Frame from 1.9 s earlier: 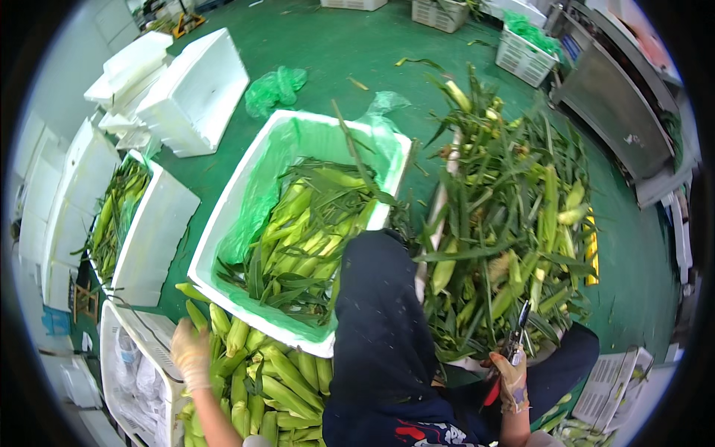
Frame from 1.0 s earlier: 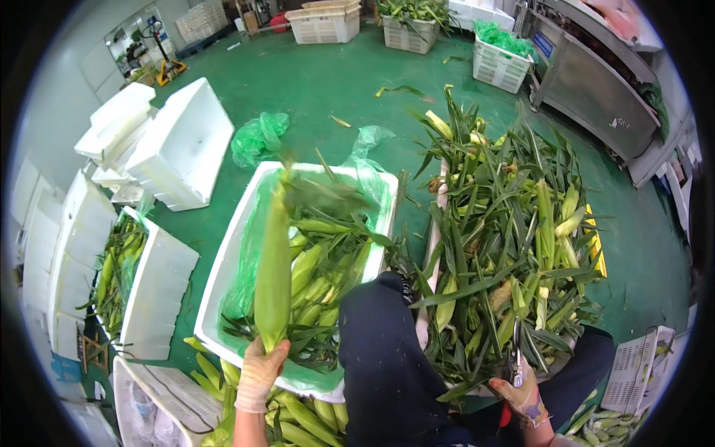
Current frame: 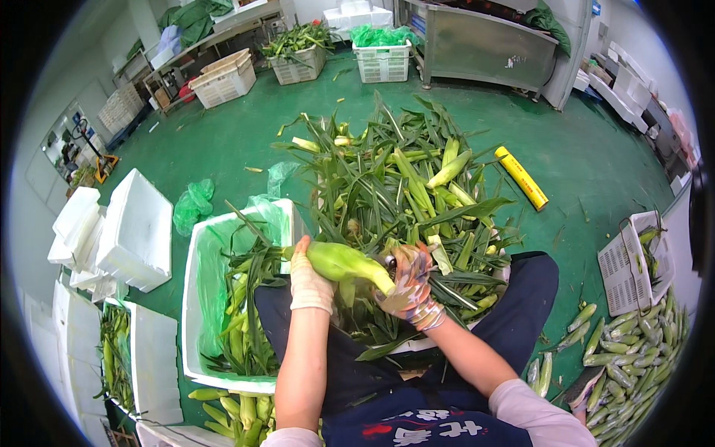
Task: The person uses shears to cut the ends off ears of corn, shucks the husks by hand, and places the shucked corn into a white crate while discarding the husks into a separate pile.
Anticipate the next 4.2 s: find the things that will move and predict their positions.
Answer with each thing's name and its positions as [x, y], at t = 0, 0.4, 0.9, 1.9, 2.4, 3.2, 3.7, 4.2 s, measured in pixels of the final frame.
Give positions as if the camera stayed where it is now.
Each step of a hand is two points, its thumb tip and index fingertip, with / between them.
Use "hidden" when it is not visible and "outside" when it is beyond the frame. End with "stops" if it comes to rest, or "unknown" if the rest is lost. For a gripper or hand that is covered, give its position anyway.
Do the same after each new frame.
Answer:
red-handled shears: [391, 268] [395, 266] [394, 278] [416, 276] [449, 290] [419, 207] [427, 252] [428, 261]
green ear of corn: [335, 261] [353, 244] [351, 242] [365, 263] [379, 294] [293, 362] hidden hidden
left hand: [303, 237]/[315, 240] [327, 226]/[334, 229] [330, 207]/[332, 212] [383, 267]/[367, 251] [400, 284]/[400, 267] [313, 373]/[311, 355] [247, 335]/[245, 335] [263, 319]/[264, 317]
right hand: [373, 289]/[393, 250] [387, 285]/[406, 255] [371, 300]/[391, 262] [402, 299]/[406, 251] [432, 317]/[427, 287] [413, 217]/[423, 201] [433, 257]/[432, 239] [419, 274]/[422, 244]

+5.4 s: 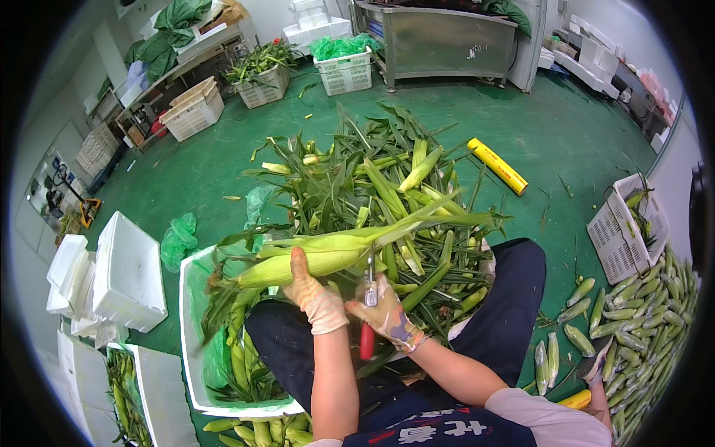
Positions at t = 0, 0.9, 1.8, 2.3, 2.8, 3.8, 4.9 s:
red-handled shears: [370, 295] [383, 282] [388, 327] [317, 316] [378, 232] [329, 266] [393, 293]
green ear of corn: [307, 261] [316, 273] [340, 356] [279, 422] outside hidden hidden
green ear of corn: hidden hidden hidden hidden hidden [205, 298] [317, 307]
left hand: [291, 253]/[290, 252] [275, 252]/[303, 244] [359, 345]/[329, 319] [258, 429]/[258, 404] outside [225, 345]/[208, 328] [285, 352]/[280, 335]
right hand: [346, 306]/[360, 282] [352, 304]/[366, 266] [384, 349]/[376, 311] [327, 344]/[315, 305] [381, 242]/[381, 219] [332, 289]/[331, 246] [388, 305]/[392, 292]

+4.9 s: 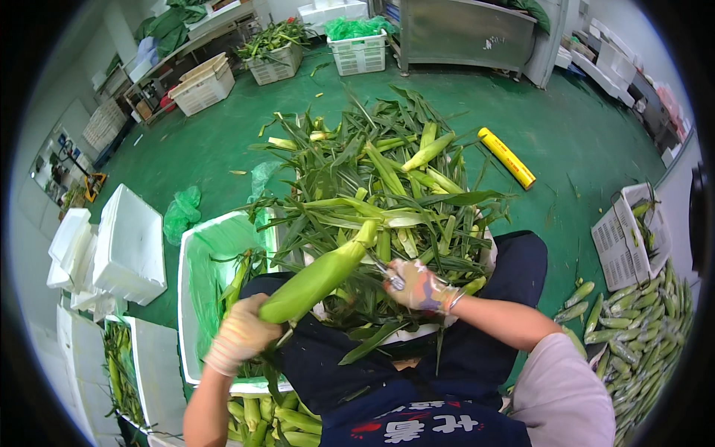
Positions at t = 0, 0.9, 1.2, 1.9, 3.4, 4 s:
red-handled shears: [391, 276] [382, 263] [369, 307] [424, 325] [400, 287] [335, 284]
green ear of corn: [313, 284] [343, 249] [325, 284] [336, 349] hidden hidden
green ear of corn: hidden hidden hidden hidden [207, 265] [260, 206]
left hand: [277, 328]/[274, 311] [298, 224]/[307, 196] [333, 263]/[331, 260] [349, 351]/[367, 349] [215, 282]/[211, 276] [244, 196]/[256, 195]
right hand: [386, 288]/[391, 274] [359, 293]/[367, 252] [353, 336]/[361, 289] [423, 360]/[402, 340] [389, 309]/[401, 279] [316, 300]/[348, 253]

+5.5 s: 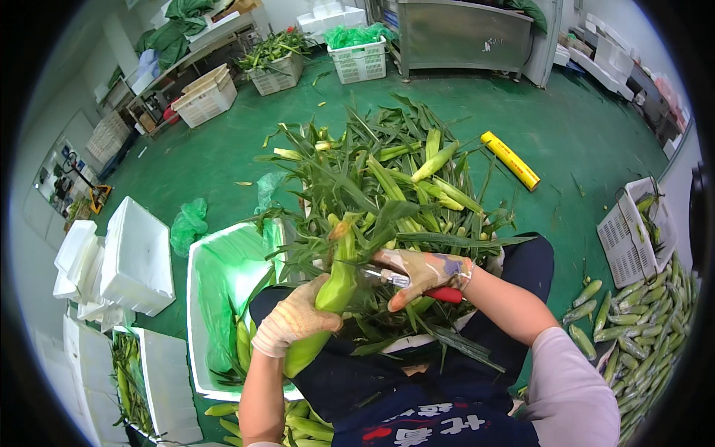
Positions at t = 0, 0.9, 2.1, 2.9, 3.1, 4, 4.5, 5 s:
red-handled shears: [397, 279] [382, 304] [389, 283] [365, 249] [406, 245] [409, 278] [420, 300] [439, 286]
green ear of corn: [324, 307] [339, 337] hidden hidden hidden hidden hidden hidden
green ear of corn: hidden hidden [240, 319] [287, 283] [267, 283] [339, 264] [327, 300] [284, 389]
left hand: [342, 320]/[336, 283] [293, 303]/[324, 304] [247, 346]/[241, 345] [262, 340]/[257, 318] [243, 322]/[237, 305] [362, 272]/[342, 244] [338, 319]/[343, 280] [304, 402]/[285, 372]
right hand: [385, 312]/[370, 276] [388, 316]/[385, 283] [378, 312]/[383, 264] [379, 270]/[384, 249] [395, 268]/[407, 231] [394, 302]/[394, 261] [406, 334]/[401, 310] [416, 309]/[421, 290]

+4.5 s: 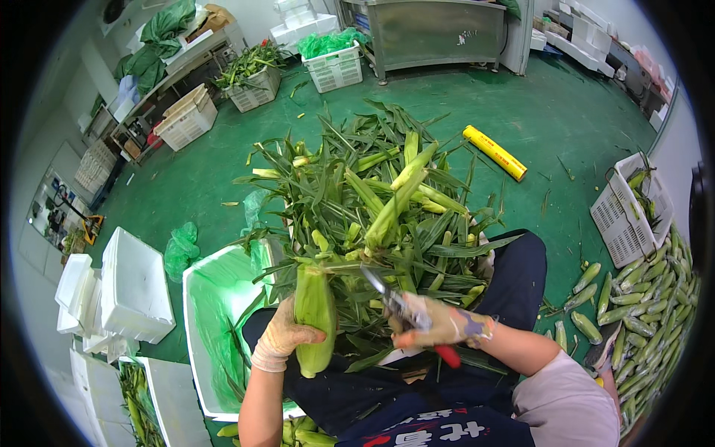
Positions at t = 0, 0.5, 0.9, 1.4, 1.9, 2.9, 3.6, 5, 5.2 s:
red-handled shears: [407, 311] [426, 295] [408, 199] [394, 239] [373, 296] [649, 154] [398, 282] [372, 296] [406, 294]
green ear of corn: [314, 318] [287, 406] hidden hidden hidden hidden hidden hidden hidden
green ear of corn: hidden hidden hidden [260, 347] [229, 305] [643, 124] hidden hidden hidden
green ear of corn: hidden hidden hidden hidden hidden hidden [267, 349] [308, 281] [292, 288]
left hand: [326, 337]/[329, 298] [307, 416]/[286, 389] [257, 411]/[257, 413] [264, 361]/[260, 368] [231, 346]/[216, 335] unknown
right hand: [395, 346]/[389, 322] [405, 320]/[409, 299] [399, 214]/[407, 187] [427, 317]/[423, 299] [363, 325]/[360, 282] [640, 169]/[660, 165] [393, 293]/[393, 270] [367, 319]/[371, 286] [386, 318]/[396, 279]

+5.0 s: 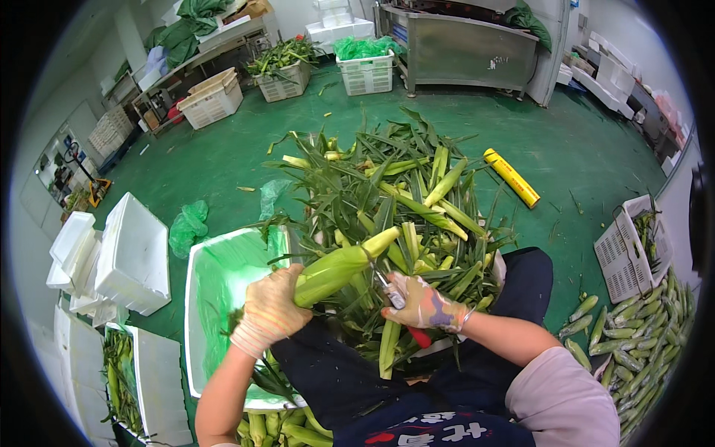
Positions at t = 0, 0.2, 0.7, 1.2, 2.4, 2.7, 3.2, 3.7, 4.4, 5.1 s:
red-handled shears: [393, 294] [426, 295] [409, 304] [423, 293] [430, 308] [403, 320] [427, 283] [404, 321] hidden hidden
green ear of corn: [333, 272] [317, 277] [368, 283] [328, 294] [351, 320] [357, 335] outside hidden hidden hidden
green ear of corn: hidden hidden hidden hidden hidden hidden hidden [270, 334] [234, 291] [331, 283]
left hand: [301, 306]/[295, 270] [282, 281]/[293, 259] [354, 254]/[362, 254] [349, 291]/[319, 270] [324, 286]/[366, 294] [335, 300]/[370, 315] outside [271, 353]/[266, 354] [237, 329]/[217, 302] [310, 323]/[305, 291]
right hand: [387, 315]/[392, 284] [406, 316]/[417, 280] [398, 316]/[406, 289] [413, 313]/[422, 272] [409, 329]/[407, 315] [385, 346]/[384, 330] [411, 308]/[417, 286] [407, 334]/[398, 304] [348, 337]/[346, 287] [383, 319]/[386, 280]

